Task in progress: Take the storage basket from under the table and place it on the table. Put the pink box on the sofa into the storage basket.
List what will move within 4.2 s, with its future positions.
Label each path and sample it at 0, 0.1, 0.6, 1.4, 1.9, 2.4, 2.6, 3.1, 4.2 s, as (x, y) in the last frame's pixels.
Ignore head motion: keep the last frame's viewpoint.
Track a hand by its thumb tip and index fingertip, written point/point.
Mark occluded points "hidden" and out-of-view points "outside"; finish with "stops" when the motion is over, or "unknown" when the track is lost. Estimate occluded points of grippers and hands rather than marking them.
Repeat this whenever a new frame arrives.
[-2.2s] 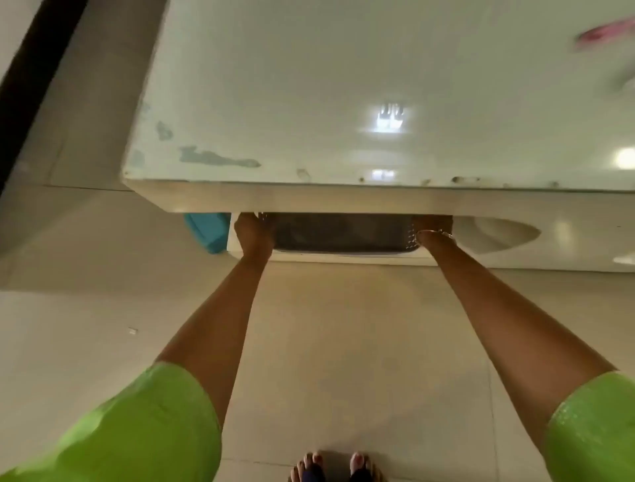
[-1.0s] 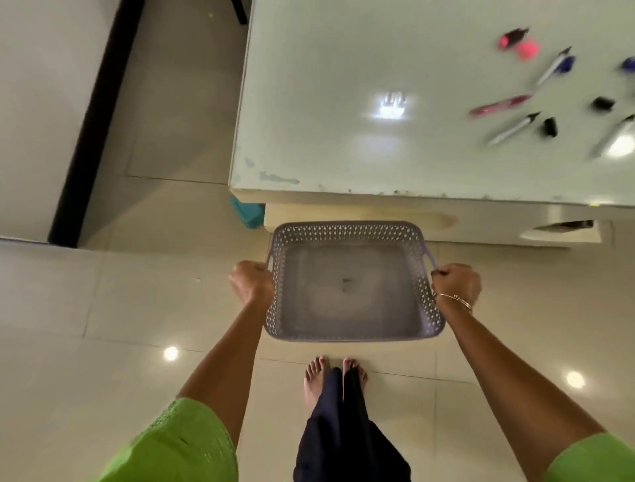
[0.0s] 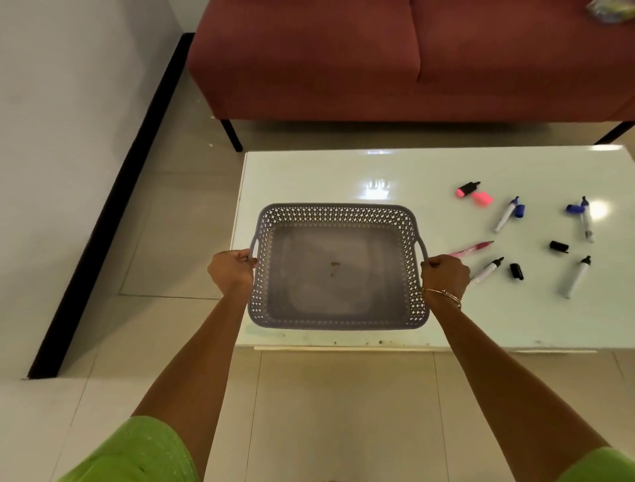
gray perforated storage basket: (337, 266) (338, 265) (337, 263) (356, 254) stops
left hand: (254, 264)/(251, 256) (255, 261)/(252, 254) (257, 255)/(249, 248) (168, 278)/(150, 243) (31, 184)/(3, 137) (85, 26)/(87, 6) outside outside outside
right hand: (430, 264)/(427, 261) (427, 260)/(426, 257) (419, 251)/(430, 247) (189, 280)/(211, 231) (47, 174)/(110, 152) (117, 25)/(164, 21) outside outside outside

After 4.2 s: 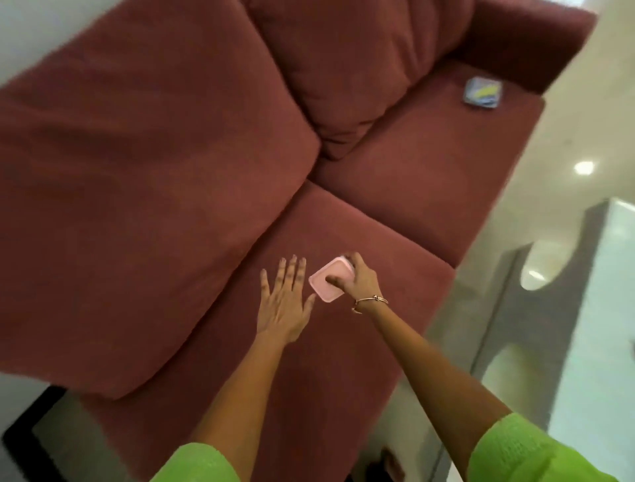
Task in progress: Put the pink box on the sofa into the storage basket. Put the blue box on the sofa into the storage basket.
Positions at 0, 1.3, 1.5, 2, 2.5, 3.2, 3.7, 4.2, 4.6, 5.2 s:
small pink box: (331, 279) outside outside outside stops
square blue box: (483, 92) (483, 92) (483, 92) (483, 92) (483, 92) (483, 92) (483, 87) outside outside outside
left hand: (311, 293)/(298, 257) outside outside outside (634, 211)/(616, 180) (505, 79)/(486, 67) (492, 80)/(474, 68) (607, 111)/(597, 98) outside outside
right hand: (327, 281)/(341, 262) outside outside outside outside (506, 75)/(509, 92) (483, 84)/(487, 95) outside outside outside

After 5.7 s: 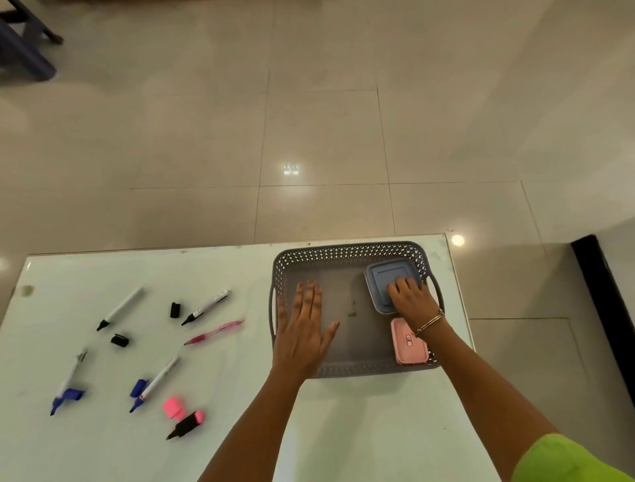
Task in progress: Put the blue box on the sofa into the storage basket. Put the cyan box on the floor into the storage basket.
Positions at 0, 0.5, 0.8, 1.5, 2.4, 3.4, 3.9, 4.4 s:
cyan box with white lid: hidden hidden (446, 290) (446, 290) (452, 298) (409, 288) (357, 335) (357, 330)
left hand: (336, 317)/(315, 288) (386, 318)/(361, 276) (490, 293)/(460, 250) (481, 285)/(454, 282) (445, 293)/(440, 303) (371, 322)/(377, 319) (345, 352)/(316, 346) (351, 350)/(322, 343)
right hand: (415, 324)/(406, 304) (414, 309)/(409, 290) (497, 299)/(490, 277) (495, 283)/(491, 275) (465, 294)/(469, 291) (445, 316)/(423, 278) (380, 328)/(373, 330) (389, 347)/(367, 341)

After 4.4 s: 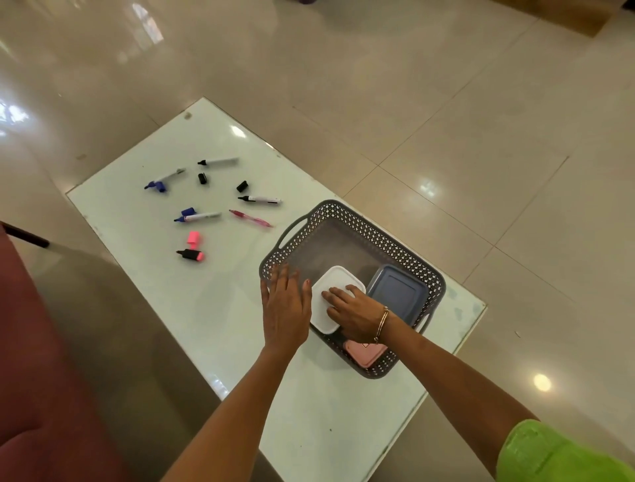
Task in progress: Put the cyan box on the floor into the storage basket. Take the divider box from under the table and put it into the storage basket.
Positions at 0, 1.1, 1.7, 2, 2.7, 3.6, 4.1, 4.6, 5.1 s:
brown divider box: hidden hidden hidden hidden hidden (245, 170) (251, 161) (264, 93) (285, 148)
left hand: (305, 281)/(296, 269) (387, 270)/(363, 251) (485, 153)/(437, 149) (414, 119)/(375, 122) (295, 75)/(273, 93) (257, 170)/(262, 182) (260, 168)/(261, 168) (277, 99)/(276, 99) (310, 154)/(312, 160)
right hand: (346, 330)/(334, 311) (419, 278)/(418, 250) (493, 186)/(477, 170) (433, 140)/(413, 132) (291, 56)/(269, 61) (242, 156)/(244, 158) (250, 151)/(254, 148) (264, 82)/(267, 77) (278, 123)/(279, 124)

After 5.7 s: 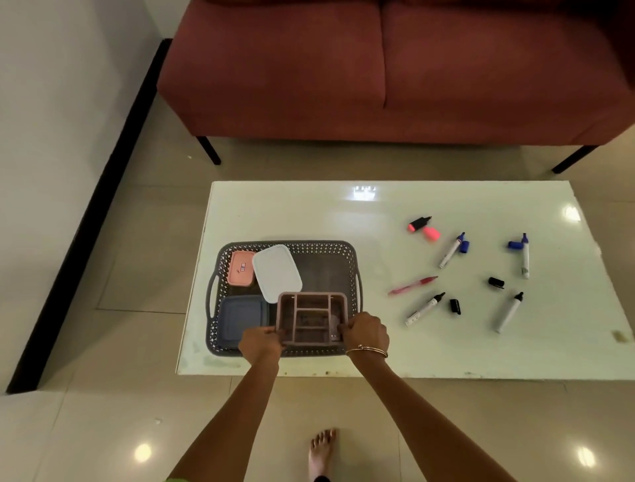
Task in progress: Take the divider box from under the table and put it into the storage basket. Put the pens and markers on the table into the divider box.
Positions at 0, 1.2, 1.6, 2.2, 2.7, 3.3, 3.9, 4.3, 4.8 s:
pink pen: (413, 285) (413, 285) (413, 285) (405, 259) (345, 301) stops
white marker with black tip: (425, 309) (425, 309) (425, 309) (425, 309) (425, 309) (425, 309) (433, 305) (433, 304) (424, 295)
black marker cap: (455, 306) (455, 306) (455, 306) (455, 306) (455, 306) (456, 305) (457, 304) (453, 290) (433, 287)
left hand: (286, 333)/(281, 331) (413, 292)/(399, 258) (418, 287)/(405, 261) (359, 264)/(345, 236) (289, 285)/(263, 264) (397, 273)/(384, 245) (433, 320)/(427, 313) (437, 307)/(434, 304) (430, 293)/(427, 298)
right hand: (341, 322)/(351, 326) (428, 301)/(440, 270) (439, 303)/(434, 286) (422, 267)/(424, 266) (347, 305)/(347, 303) (443, 285)/(442, 280) (453, 302)/(457, 297) (461, 289)/(457, 284) (441, 281)/(439, 276)

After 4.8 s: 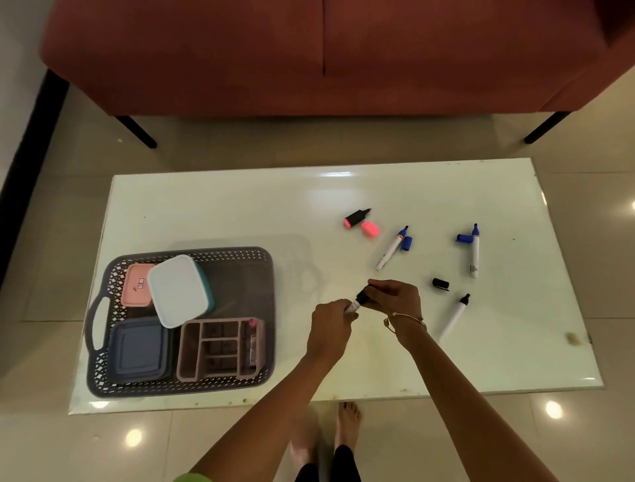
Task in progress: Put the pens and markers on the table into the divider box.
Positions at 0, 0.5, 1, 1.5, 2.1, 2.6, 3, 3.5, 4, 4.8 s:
white marker with black tip: (351, 308) (295, 288) (242, 356) (245, 344) (248, 332) stops
black marker cap: (362, 297) (314, 268) (236, 345) (239, 331) (242, 317) stops
white marker with blue tip: (392, 248) (392, 248) (392, 248) (392, 248) (396, 243) (389, 246) (370, 250) (326, 272) (241, 353) hidden
blue marker cap: (407, 242) (407, 242) (407, 242) (407, 242) (409, 240) (425, 232) (405, 237) (357, 255) hidden hidden
left hand: (353, 308)/(351, 313) (290, 302)/(284, 266) (182, 327)/(177, 293) (264, 274)/(268, 242) (392, 255)/(381, 248) (377, 259)/(373, 259) (350, 259)/(351, 259) (311, 285)/(306, 284) (179, 306)/(190, 270) (344, 225)/(342, 210)
right hand: (368, 293)/(367, 286) (301, 279)/(314, 258) (237, 351)/(228, 334) (304, 294)/(298, 284) (403, 244)/(409, 236) (428, 230)/(426, 230) (407, 233)/(399, 230) (339, 261)/(337, 259) (247, 338)/(245, 337) (367, 226)/(381, 217)

